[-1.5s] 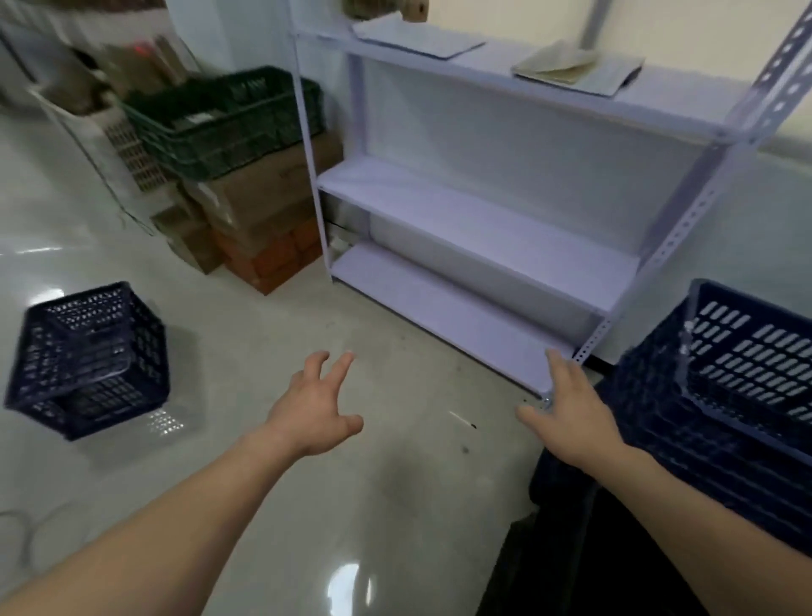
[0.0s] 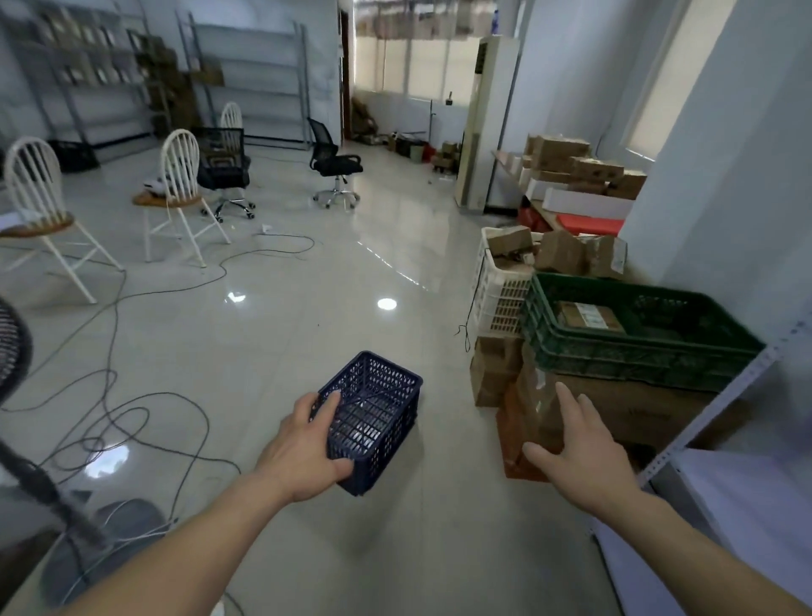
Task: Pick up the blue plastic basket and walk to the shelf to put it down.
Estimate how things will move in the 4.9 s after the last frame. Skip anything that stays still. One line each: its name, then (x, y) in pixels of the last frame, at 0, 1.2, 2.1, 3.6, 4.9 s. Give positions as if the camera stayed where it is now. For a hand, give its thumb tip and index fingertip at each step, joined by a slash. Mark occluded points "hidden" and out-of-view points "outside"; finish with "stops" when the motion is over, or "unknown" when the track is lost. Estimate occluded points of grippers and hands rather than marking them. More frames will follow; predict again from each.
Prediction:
blue plastic basket: (368, 417) (368, 417) (368, 417) (374, 420) (348, 383)
left hand: (354, 462)/(335, 389) (304, 304)/(279, 275) (289, 280)/(266, 260) (317, 400)/(306, 419) (300, 378)/(298, 398)
right hand: (521, 438)/(562, 376) (402, 283)/(413, 248) (356, 268)/(367, 238) (370, 362)/(380, 364) (381, 349)/(392, 366)

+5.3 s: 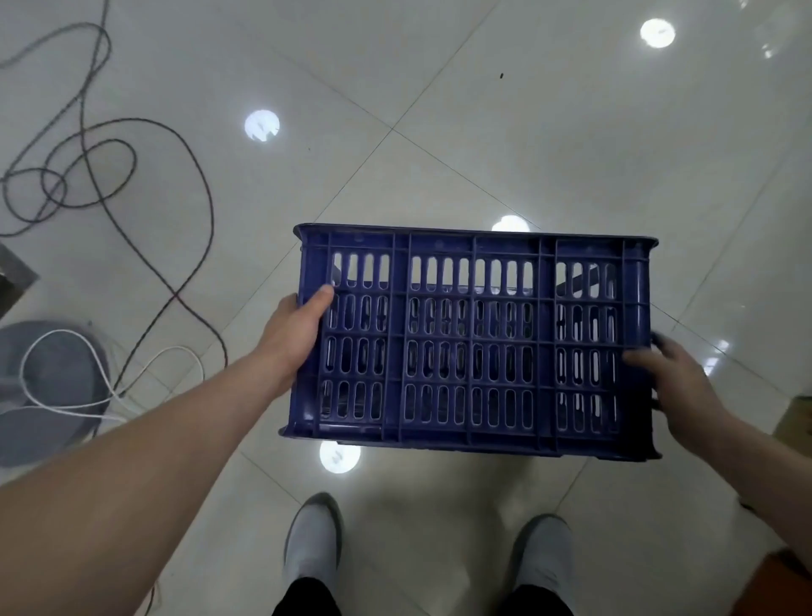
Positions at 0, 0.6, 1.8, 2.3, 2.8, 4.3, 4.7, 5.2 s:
blue plastic basket: (473, 340) (465, 332) (447, 397) (436, 427) (459, 431) hidden hidden hidden
left hand: (326, 277)/(317, 298) (233, 285)/(301, 311) (326, 363)/(298, 337) (310, 416)/(295, 366) (246, 418)/(256, 331) unknown
right hand: (620, 356)/(625, 339) (700, 360)/(623, 368) (593, 382)/(615, 379) (570, 441)/(596, 422) (700, 469)/(725, 422) unknown

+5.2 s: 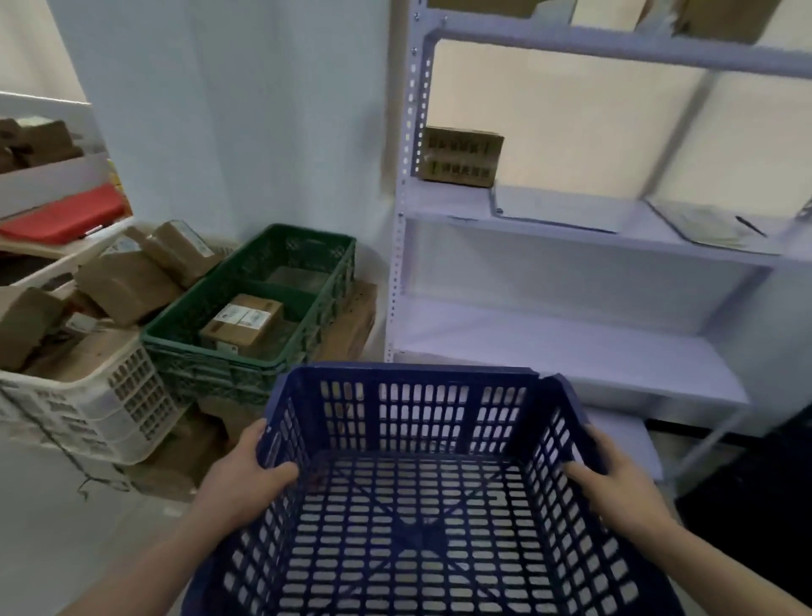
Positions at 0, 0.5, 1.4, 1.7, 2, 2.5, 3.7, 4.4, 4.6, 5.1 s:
blue plastic basket: (421, 505) (646, 504) outside outside outside outside outside outside stops
left hand: (297, 458)/(262, 413) (537, 417)/(500, 370) outside outside outside outside outside outside outside outside
right hand: (562, 464)/(578, 425) outside outside outside unknown

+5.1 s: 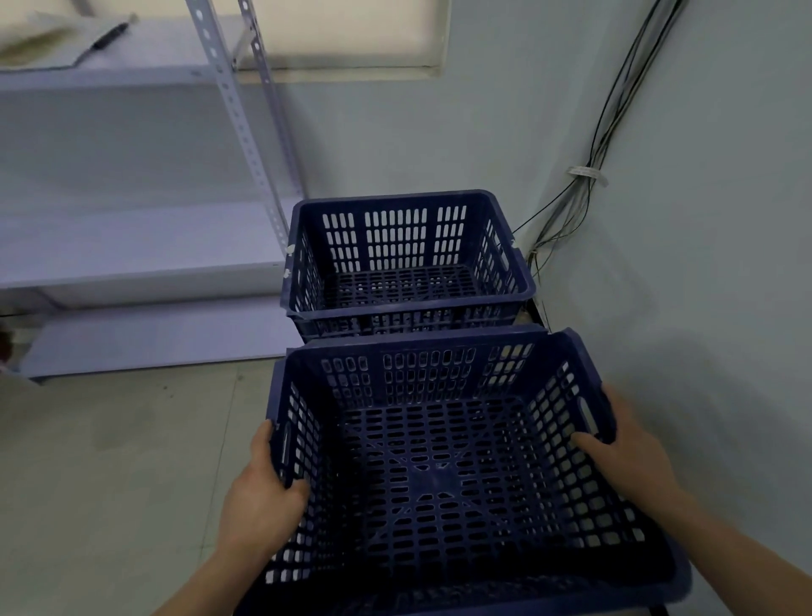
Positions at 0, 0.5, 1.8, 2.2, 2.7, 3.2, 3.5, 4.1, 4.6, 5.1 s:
blue plastic basket: (444, 472) (450, 473) (449, 471) (443, 473) (441, 473) (445, 470) (451, 467) (446, 467) (438, 431) (438, 431)
left hand: (302, 478)/(267, 416) (298, 477)/(269, 420) (302, 477)/(273, 420) (299, 475)/(271, 417) (299, 480)/(267, 419) (301, 480)/(266, 418) (303, 479)/(263, 416) (306, 476)/(261, 414) (276, 346)/(253, 340) (303, 267)/(286, 250)
right hand: (571, 432)/(601, 384) (570, 411)/(585, 371) (576, 416)/(597, 368) (571, 426)/(602, 369) (568, 428)/(597, 372) (571, 432)/(594, 372) (570, 437)/(594, 377) (566, 440)/(594, 386) (551, 306)/(574, 297) (488, 255)/(495, 231)

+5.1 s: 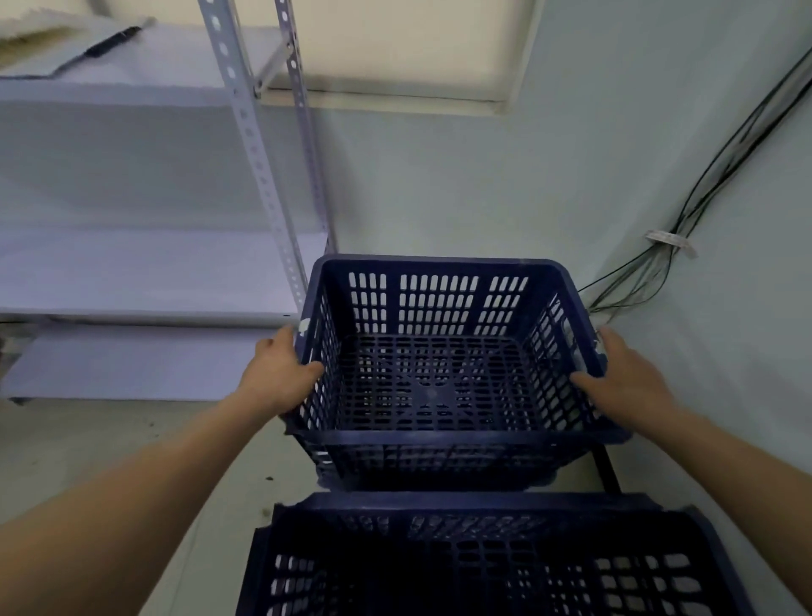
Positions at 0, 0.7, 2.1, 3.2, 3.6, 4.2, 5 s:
blue plastic basket: (444, 366) (445, 361) (452, 376) (448, 379) (449, 379) (451, 381) (460, 387)
left hand: (316, 363)/(296, 332) (315, 349)/(310, 294) (311, 365)/(308, 304) (310, 372)/(305, 311) (308, 372)/(309, 309) (310, 373)/(308, 312) (354, 405)/(308, 339)
right hand: (572, 373)/(582, 336) (559, 358)/(574, 302) (584, 372)/(590, 316) (581, 375)/(589, 318) (580, 373)/(586, 316) (584, 378)/(593, 320) (578, 402)/(607, 336)

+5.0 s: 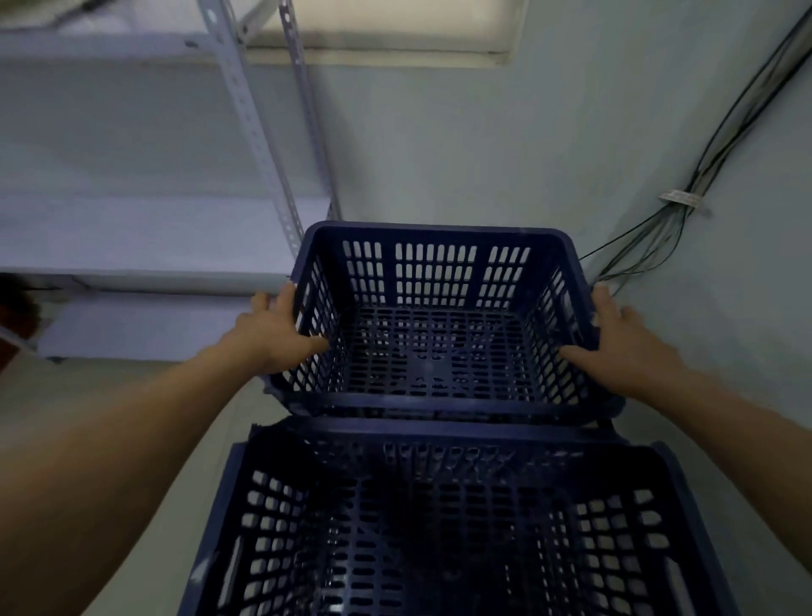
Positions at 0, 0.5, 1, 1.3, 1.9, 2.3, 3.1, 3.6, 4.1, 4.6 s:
left hand: (332, 343)/(293, 284) (294, 446)/(239, 366) outside/(214, 523) outside/(189, 542) outside/(191, 528) (204, 608)/(203, 516) outside/(191, 530) outside/(187, 523) outside/(187, 518) outside/(187, 514)
right hand: (555, 346)/(588, 281) (562, 399)/(608, 316) (643, 611)/(705, 518) outside/(715, 555) outside/(713, 543) outside/(708, 558) outside/(709, 556) outside/(709, 560) outside/(711, 560) outside/(719, 570)

